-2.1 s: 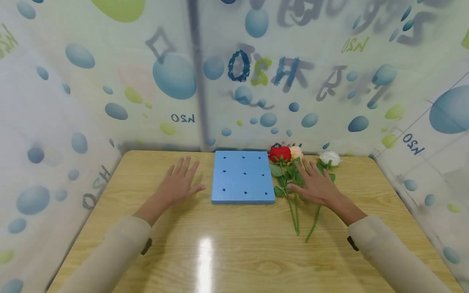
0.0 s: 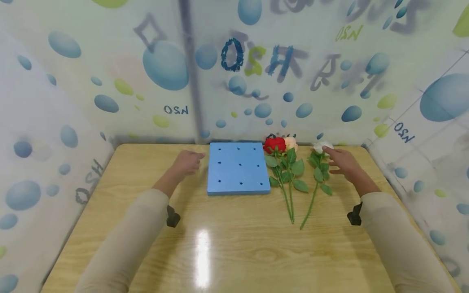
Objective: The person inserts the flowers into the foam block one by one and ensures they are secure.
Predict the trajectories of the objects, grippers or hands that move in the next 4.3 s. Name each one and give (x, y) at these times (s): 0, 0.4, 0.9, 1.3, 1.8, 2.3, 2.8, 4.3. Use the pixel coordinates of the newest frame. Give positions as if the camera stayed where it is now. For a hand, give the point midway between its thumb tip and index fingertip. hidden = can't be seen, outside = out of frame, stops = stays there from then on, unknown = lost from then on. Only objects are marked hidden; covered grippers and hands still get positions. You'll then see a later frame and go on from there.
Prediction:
white rose: (319, 173) (319, 173) (319, 173) (316, 170) (316, 169) (319, 168) (316, 162) (287, 145)
left hand: (198, 155) (198, 158) (204, 163) (207, 169) stops
right hand: (324, 149) (324, 161) (319, 168) (316, 171) (317, 172) (318, 172) (316, 165) (295, 141)

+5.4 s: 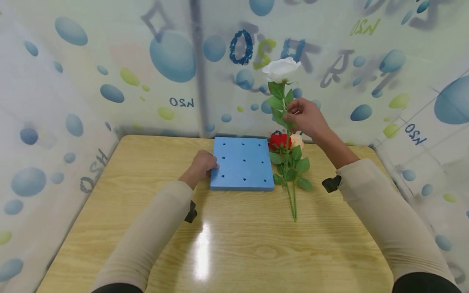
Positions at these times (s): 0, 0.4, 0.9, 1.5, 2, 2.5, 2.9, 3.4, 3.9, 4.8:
white rose: (284, 114) (276, 108) (264, 99) (244, 94) (235, 91) (228, 89) (224, 91) (224, 93) (222, 91) (218, 92)
right hand: (281, 114) (272, 107) (261, 99) (242, 94) (233, 91) (226, 89) (222, 93) (221, 96) (220, 94) (219, 91)

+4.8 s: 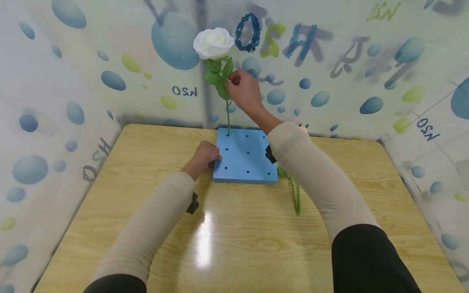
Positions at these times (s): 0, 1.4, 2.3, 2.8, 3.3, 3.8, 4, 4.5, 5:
right hand: (223, 80) (281, 66) (314, 93) (316, 112) (312, 124) (306, 135) (304, 140) (300, 146) (295, 152)

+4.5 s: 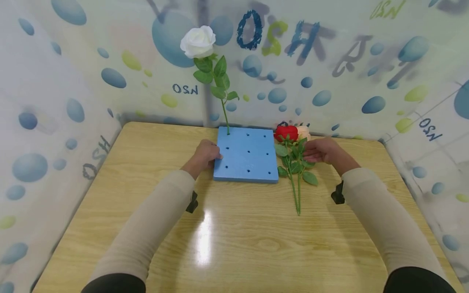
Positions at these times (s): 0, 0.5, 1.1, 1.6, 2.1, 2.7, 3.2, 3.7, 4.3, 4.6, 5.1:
peach rose: (300, 158) (300, 158) (300, 158) (301, 158) (304, 157) (306, 152) (307, 142) (306, 134) (300, 120) (295, 110) (287, 95)
right hand: (301, 145) (296, 151) (296, 155) (298, 154) (300, 152) (303, 145) (304, 135) (304, 127) (298, 112) (293, 104) (285, 93)

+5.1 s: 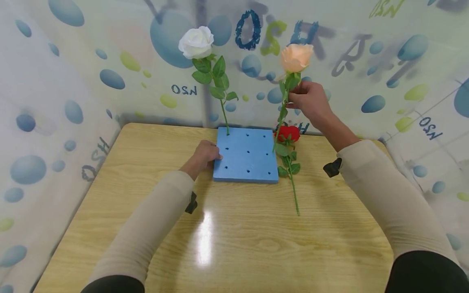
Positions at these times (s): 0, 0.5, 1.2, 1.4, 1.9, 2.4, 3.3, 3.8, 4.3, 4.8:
peach rose: (286, 95) (277, 90) (263, 87) (259, 86) (251, 88) stops
right hand: (284, 92) (275, 86) (261, 84) (257, 84) (250, 86) (249, 89) (257, 87) (279, 94) (295, 119) (291, 143)

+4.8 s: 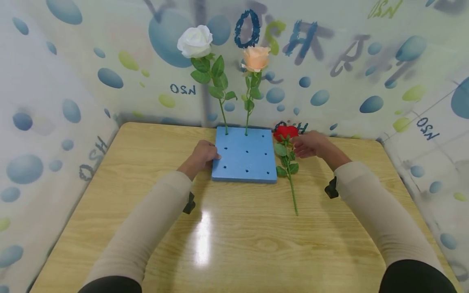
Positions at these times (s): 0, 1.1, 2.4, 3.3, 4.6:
red rose: (288, 158) (286, 161) (297, 125) (291, 93) (274, 94)
right hand: (289, 143) (283, 161) (292, 123) (287, 92) (271, 95)

